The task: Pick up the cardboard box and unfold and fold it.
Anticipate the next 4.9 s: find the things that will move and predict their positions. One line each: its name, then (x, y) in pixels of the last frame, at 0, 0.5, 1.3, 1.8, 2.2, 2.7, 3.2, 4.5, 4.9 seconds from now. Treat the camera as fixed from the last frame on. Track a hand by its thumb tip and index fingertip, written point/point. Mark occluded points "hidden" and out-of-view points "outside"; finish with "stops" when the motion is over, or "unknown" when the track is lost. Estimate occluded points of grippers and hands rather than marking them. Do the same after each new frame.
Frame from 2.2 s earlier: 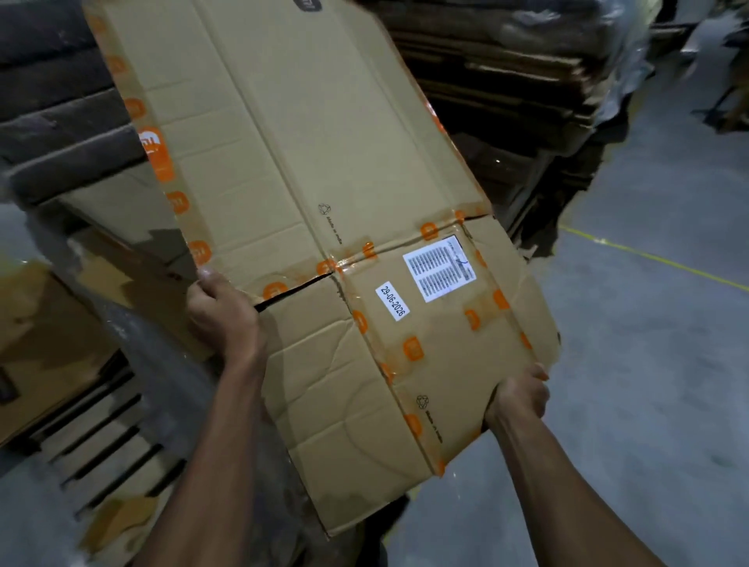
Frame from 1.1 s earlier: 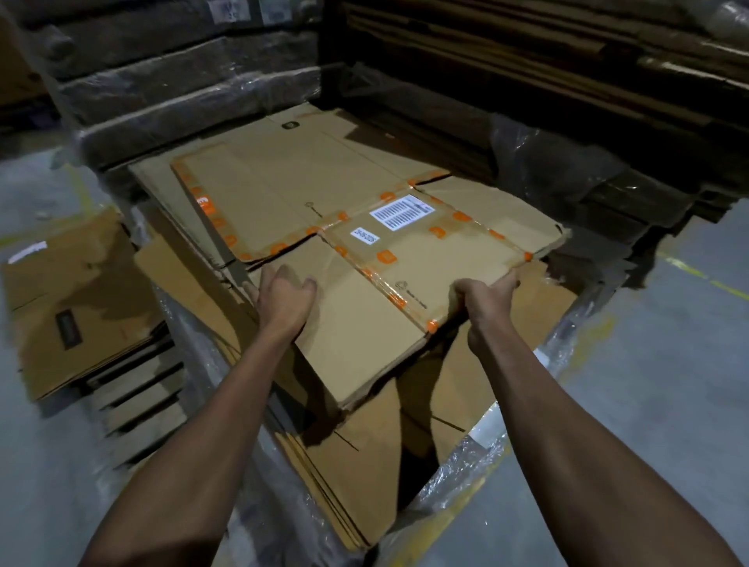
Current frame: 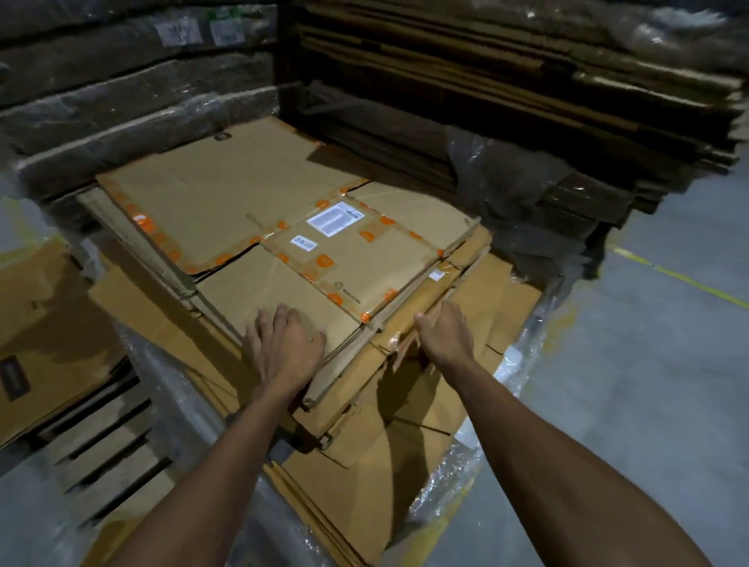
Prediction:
flattened cardboard box with orange tape: (293, 228) (343, 255) hidden hidden hidden hidden hidden hidden hidden
left hand: (320, 324)/(291, 305) (565, 473)/(545, 445) unknown
right hand: (416, 311)/(440, 299) (667, 531)/(703, 530) unknown

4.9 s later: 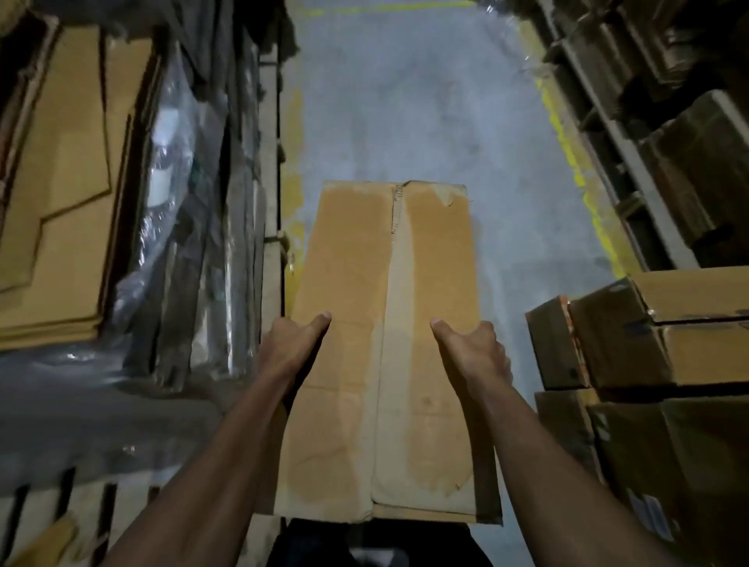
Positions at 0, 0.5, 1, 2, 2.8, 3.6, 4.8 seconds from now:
Crompton ceiling fan cardboard box: (384, 348) (382, 383) (380, 383) (384, 394) (365, 374) (401, 390) (386, 383)
left hand: (332, 307)/(306, 339) (342, 365)/(325, 383) (335, 379)/(324, 392) (343, 424)/(339, 411) (356, 410)/(344, 371) (361, 406)/(328, 391) (364, 417)/(365, 397)
right hand: (440, 315)/(478, 325) (416, 365)/(444, 368) (415, 381)/(429, 388) (425, 423)/(443, 425) (418, 409)/(418, 412) (445, 407)/(470, 402) (423, 398)/(440, 390)

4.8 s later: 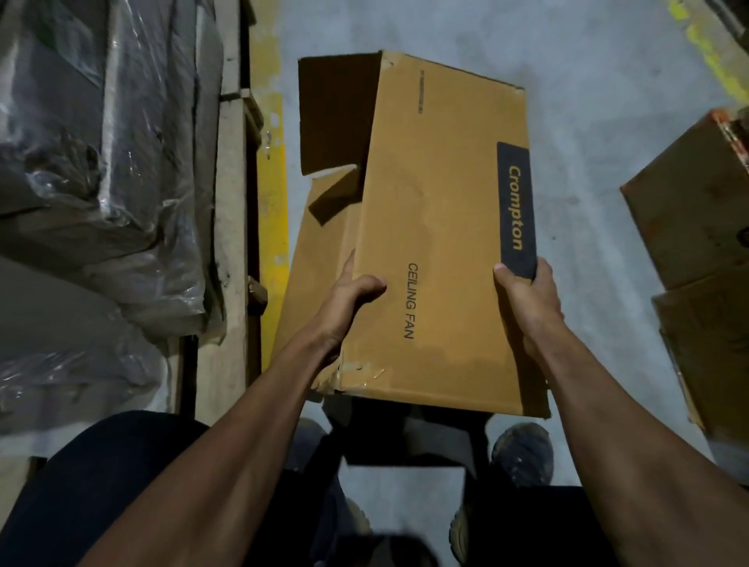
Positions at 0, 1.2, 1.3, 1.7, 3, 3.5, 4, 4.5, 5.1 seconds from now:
Crompton ceiling fan cardboard box: (421, 246) (417, 247) (427, 247) (423, 251) (379, 238) (395, 237) (391, 240) (385, 238) (378, 252)
left hand: (383, 284)/(383, 262) (350, 308)/(313, 280) (357, 310)/(328, 292) (329, 306)/(329, 297) (309, 308)/(299, 305) (309, 309)/(298, 305) (309, 307)/(298, 303) (370, 313)/(363, 316) (393, 395)/(386, 387)
right hand: (496, 262)/(523, 257) (506, 231)/(524, 233) (509, 232)/(525, 233) (501, 257)/(497, 255) (432, 295)/(426, 216) (549, 273)/(589, 226) (488, 280)/(501, 292) (485, 282)/(496, 296) (485, 324)/(496, 326)

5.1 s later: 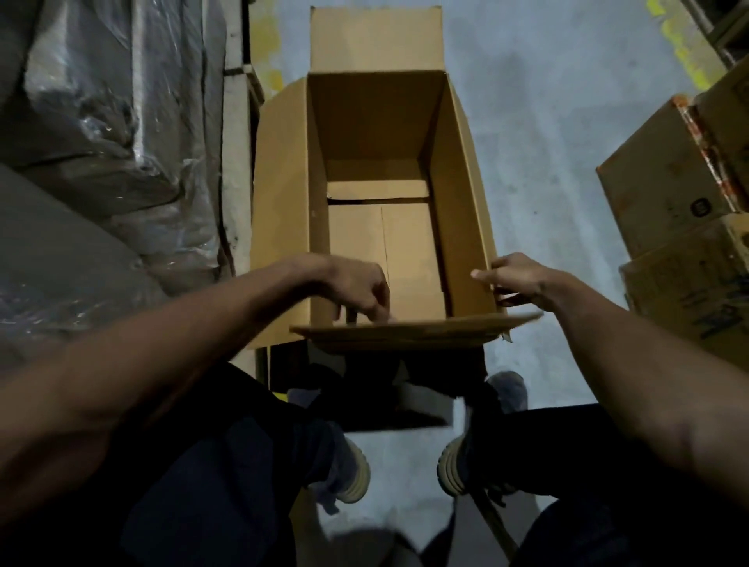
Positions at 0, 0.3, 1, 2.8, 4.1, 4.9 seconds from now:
Crompton ceiling fan cardboard box: (380, 205) (386, 217) (384, 246) (418, 207) (503, 183) (573, 168)
left hand: (394, 318)/(387, 318) (410, 359)/(392, 350) (408, 380)/(380, 366) (440, 355)/(416, 343) (389, 238)/(401, 182) (488, 267)/(481, 226)
right hand: (471, 272)/(481, 277) (469, 277)/(481, 278) (469, 300)/(477, 307) (554, 229)/(553, 210) (589, 193)/(583, 191) (544, 178)/(537, 179)

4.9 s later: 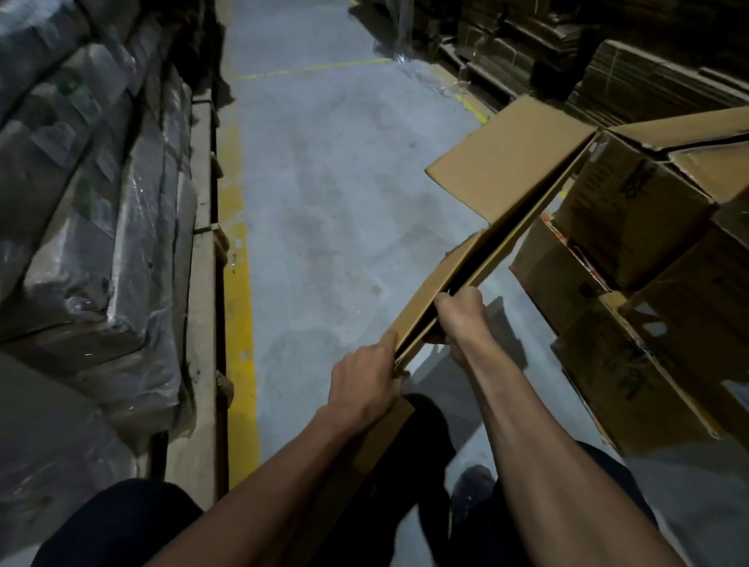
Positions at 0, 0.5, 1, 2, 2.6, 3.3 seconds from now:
Crompton ceiling fan cardboard box: (451, 286) (372, 275) (349, 92) outside outside outside
left hand: (406, 370)/(395, 337) (357, 284)/(356, 284) (297, 41)/(291, 47) outside outside outside
right hand: (434, 295)/(432, 295) (411, 294)/(410, 295) (497, 227)/(550, 254) outside outside outside

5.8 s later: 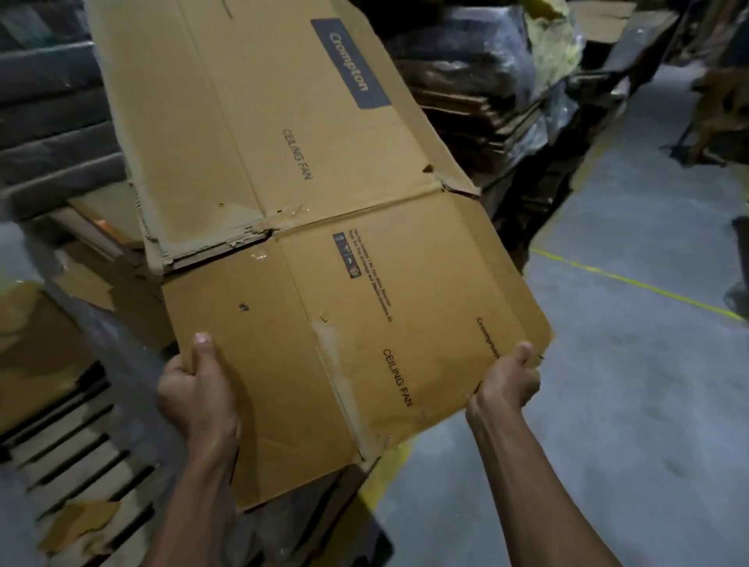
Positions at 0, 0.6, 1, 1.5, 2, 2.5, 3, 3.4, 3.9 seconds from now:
Crompton ceiling fan cardboard box: (328, 222) (261, 222) (251, 197) (242, 197) (244, 192) (218, 201) hidden hidden hidden
left hand: (196, 334)/(216, 355) (200, 312)/(176, 322) (200, 264)/(188, 276) (196, 259)/(164, 276) (211, 259)/(180, 257) (326, 261)/(321, 248) (510, 383)/(515, 358) unknown
right hand: (520, 343)/(505, 353) (371, 281)/(391, 278) (342, 237)/(366, 228) (306, 237)/(337, 231) (315, 234)/(340, 229) (384, 261)/(399, 260) (589, 447)/(649, 486) unknown

